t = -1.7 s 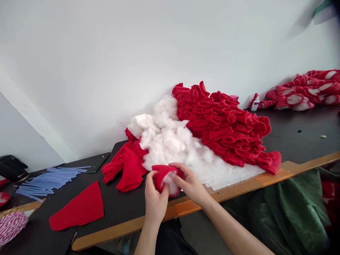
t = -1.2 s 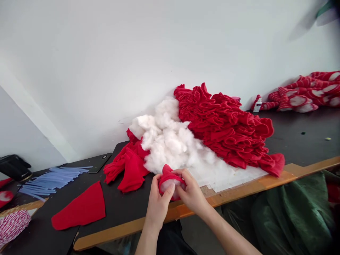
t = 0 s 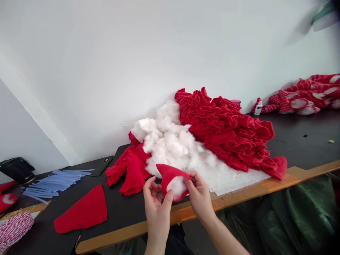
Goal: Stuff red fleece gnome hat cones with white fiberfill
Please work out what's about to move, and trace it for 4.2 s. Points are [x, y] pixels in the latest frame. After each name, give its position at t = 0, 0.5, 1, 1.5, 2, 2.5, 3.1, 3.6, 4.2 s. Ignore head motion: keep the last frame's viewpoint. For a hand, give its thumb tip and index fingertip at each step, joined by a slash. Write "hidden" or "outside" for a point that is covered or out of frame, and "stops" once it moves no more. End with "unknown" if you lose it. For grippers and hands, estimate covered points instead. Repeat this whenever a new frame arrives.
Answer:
red fleece hat cone: [173, 181] [165, 186] [168, 188] [169, 195] [170, 198] [164, 193] [160, 192] [156, 191] [157, 190]
left hand: [164, 188]/[157, 179] [163, 181]/[161, 175] [168, 184]/[168, 180] [157, 182]/[161, 177] [154, 183]/[166, 181] [164, 184]/[162, 178] [162, 186]/[161, 178] [158, 187]/[160, 182] [157, 186]/[158, 181]
right hand: [184, 177]/[183, 177] [178, 194]/[175, 185] [174, 192]/[171, 183] [179, 193]/[172, 190] [183, 191]/[175, 188] [183, 191]/[176, 184] [171, 200]/[162, 193] [172, 196]/[164, 188] [172, 200]/[163, 192]

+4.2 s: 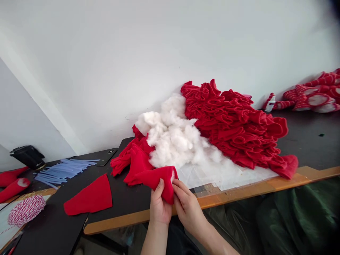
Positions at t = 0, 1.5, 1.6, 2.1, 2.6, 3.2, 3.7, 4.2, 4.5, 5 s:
red fleece hat cone: [161, 181] [164, 189] [165, 189] [167, 192] [169, 191] [170, 190] [155, 188] [157, 185] [162, 180] [161, 178]
white fiberfill tuft: hidden hidden hidden hidden hidden hidden hidden [215, 154] [224, 152] [223, 161]
left hand: [161, 178]/[162, 173] [152, 177]/[157, 174] [152, 178]/[158, 174] [153, 178]/[159, 173] [152, 178]/[163, 173] [157, 179]/[163, 174] [147, 178]/[153, 175] [147, 174]/[152, 169] [152, 169]/[157, 165] [150, 167]/[157, 164]
right hand: [176, 192]/[167, 184] [181, 204]/[169, 196] [179, 208]/[166, 197] [174, 208]/[158, 200] [177, 213]/[162, 198] [177, 215]/[161, 198] [194, 200]/[180, 188] [217, 161]/[211, 158] [227, 151]/[226, 155] [228, 167]/[222, 166]

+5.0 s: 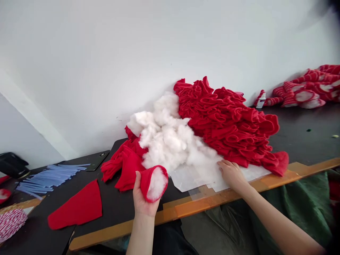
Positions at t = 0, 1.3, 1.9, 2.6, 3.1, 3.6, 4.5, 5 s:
red fleece hat cone: [153, 183] [164, 186] [154, 188] [161, 184] [157, 188] [155, 185] [166, 179] [167, 185]
white fiberfill tuft: [217, 160] [171, 197] hidden hidden hidden hidden hidden hidden
white fiberfill tuft: hidden hidden [206, 147] [175, 178] [167, 196] [163, 194] hidden hidden
left hand: [141, 171]/[148, 168] [158, 176]/[171, 176] [144, 177]/[149, 172] [151, 172]/[158, 170] [153, 177]/[159, 174] unknown
right hand: [222, 166]/[216, 165] [176, 190]/[170, 191] [207, 149]/[205, 141] [183, 173]/[180, 176] [170, 183]/[171, 172] [166, 195]/[163, 199] [180, 188]/[176, 182] [182, 189]/[175, 192]

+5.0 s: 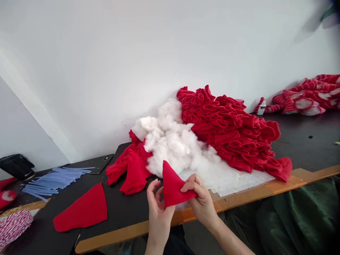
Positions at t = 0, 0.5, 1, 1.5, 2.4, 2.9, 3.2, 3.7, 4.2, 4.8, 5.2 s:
red fleece hat cone: [174, 187] [174, 188] [171, 196] [163, 190] [159, 191] [163, 188] [164, 188] [172, 196] [175, 185] [175, 190] [177, 190]
left hand: [172, 196]/[162, 183] [169, 195]/[167, 194] [165, 181]/[166, 179] [165, 185]/[160, 178] [165, 187]/[164, 182] [154, 186]/[160, 177] [161, 188]/[170, 182] [169, 189]/[172, 185] [174, 198]/[167, 186] [163, 198]/[164, 193] [167, 200]/[166, 189]
right hand: [189, 192]/[183, 194] [185, 195]/[180, 194] [184, 190]/[179, 186] [178, 196]/[174, 185] [172, 189]/[172, 194] [182, 186]/[181, 186] [172, 192]/[167, 195] [184, 191]/[175, 182] [185, 194]/[182, 184] [191, 196]/[184, 190] [192, 196]/[185, 190]

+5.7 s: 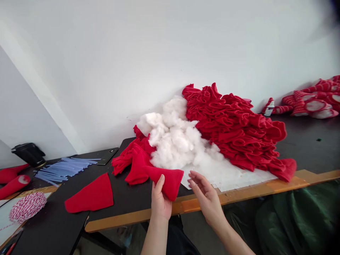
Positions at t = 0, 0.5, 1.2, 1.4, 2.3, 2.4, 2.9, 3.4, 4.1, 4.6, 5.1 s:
red fleece hat cone: [167, 181] [170, 188] [171, 187] [167, 186] [168, 184] [162, 183] [171, 179] [175, 180] [177, 187] [173, 184] [170, 187]
left hand: [165, 174]/[162, 169] [158, 174]/[162, 172] [167, 181]/[166, 169] [179, 187]/[166, 170] [177, 180]/[158, 172] [171, 177]/[153, 174] [173, 178]/[159, 171] [178, 180]/[164, 169] [185, 193]/[173, 173] [178, 184]/[167, 170] [164, 180]/[164, 173]
right hand: [190, 181]/[187, 172] [185, 181]/[180, 178] [181, 181]/[181, 179] [180, 180]/[179, 180] [183, 190]/[186, 182] [182, 190]/[187, 183] [180, 191]/[178, 180] [182, 194]/[175, 183] [182, 195]/[175, 191] [183, 192]/[176, 182] [179, 200]/[175, 186]

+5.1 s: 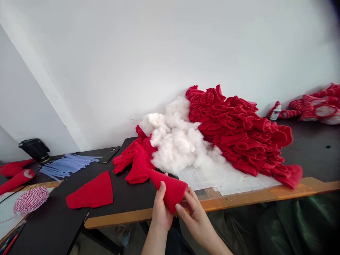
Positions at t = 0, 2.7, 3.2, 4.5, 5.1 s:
red fleece hat cone: [170, 188] [19, 164] hidden hidden hidden
red fleece hat cone: hidden hidden [146, 166] [168, 185] [172, 190]
white fiberfill tuft: hidden hidden [219, 159] [242, 169] [189, 200]
right hand: [178, 202]/[175, 188] [188, 198]/[184, 198] [218, 173]/[212, 167] [240, 169]/[241, 172] [188, 194]/[187, 200]

